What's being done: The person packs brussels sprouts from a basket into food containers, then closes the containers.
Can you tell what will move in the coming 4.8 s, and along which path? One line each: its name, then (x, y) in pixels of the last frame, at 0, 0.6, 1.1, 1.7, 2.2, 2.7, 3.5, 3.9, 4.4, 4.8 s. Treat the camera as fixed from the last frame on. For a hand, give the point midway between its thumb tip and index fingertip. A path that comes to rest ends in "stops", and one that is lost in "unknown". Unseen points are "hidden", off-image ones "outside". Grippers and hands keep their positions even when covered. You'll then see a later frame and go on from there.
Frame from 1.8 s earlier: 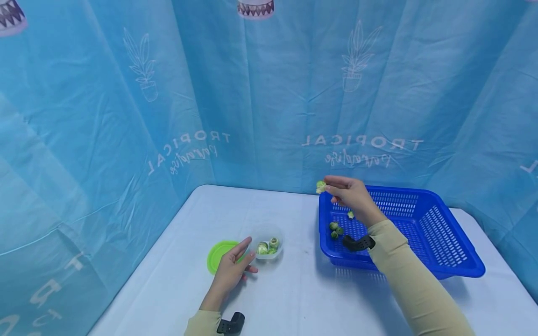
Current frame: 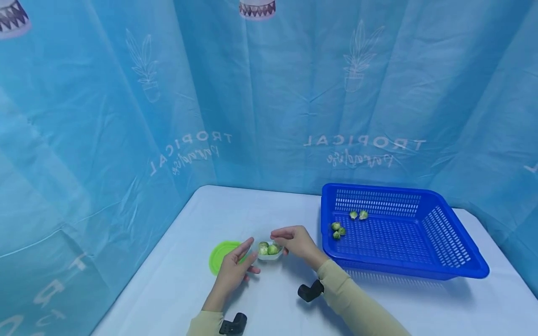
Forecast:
right hand: (267, 236) (266, 234) (267, 231) (277, 223) (289, 216) (301, 212) (320, 201) (328, 196) (329, 201) (332, 208)

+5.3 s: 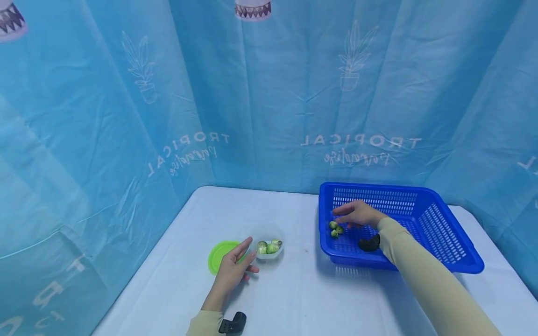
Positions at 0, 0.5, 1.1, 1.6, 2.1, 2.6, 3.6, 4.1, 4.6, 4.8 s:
round green brussels sprout: (333, 224) (333, 224) (332, 225) (333, 221) (331, 214) (331, 208) (328, 204) (327, 204) (319, 203) (315, 202)
right hand: (329, 216) (330, 222) (330, 221) (329, 217) (328, 211) (327, 205) (326, 200) (324, 200) (316, 199) (312, 198)

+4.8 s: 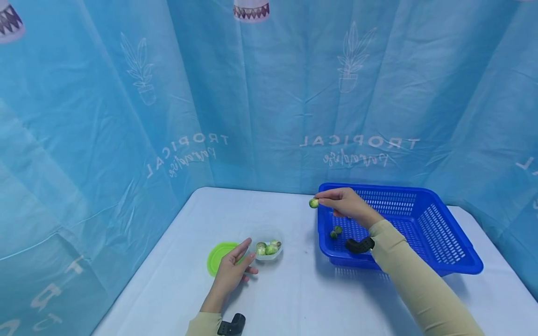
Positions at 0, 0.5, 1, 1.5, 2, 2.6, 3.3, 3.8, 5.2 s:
round green brussels sprout: (314, 203) (300, 204) (285, 207) (274, 215) (265, 224) (266, 232) (266, 234) (272, 236) (267, 239)
right hand: (311, 199) (298, 200) (284, 203) (273, 210) (263, 220) (264, 228) (264, 230) (266, 231) (265, 234)

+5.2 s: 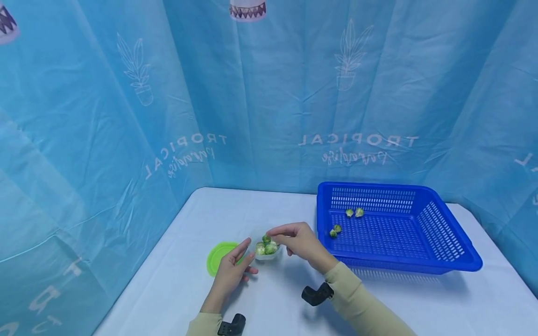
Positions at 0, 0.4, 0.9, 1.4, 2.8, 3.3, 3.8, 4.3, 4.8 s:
right hand: (264, 234) (274, 226) (293, 208) (307, 201) (327, 194) (328, 198) (332, 202) (334, 210) (335, 217)

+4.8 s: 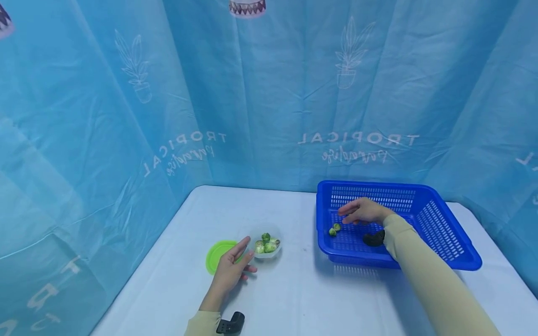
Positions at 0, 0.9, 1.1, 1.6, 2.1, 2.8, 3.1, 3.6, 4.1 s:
small green brussels sprout: (337, 227) (337, 227) (337, 227) (335, 226) (334, 225) (333, 218) (332, 216) (330, 212) (328, 211)
right hand: (334, 216) (332, 225) (332, 225) (331, 224) (329, 225) (328, 218) (328, 215) (326, 211) (324, 210)

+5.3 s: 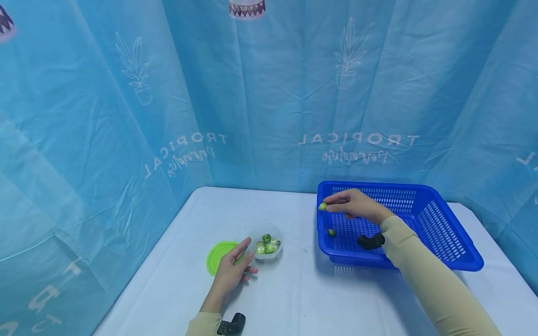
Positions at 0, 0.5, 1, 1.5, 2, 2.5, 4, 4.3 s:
small green brussels sprout: (323, 206) (312, 208) (301, 210) (287, 215) (277, 219) (267, 228) (265, 237) (265, 237)
right hand: (320, 205) (310, 207) (298, 209) (285, 214) (274, 217) (264, 226) (262, 235) (261, 236)

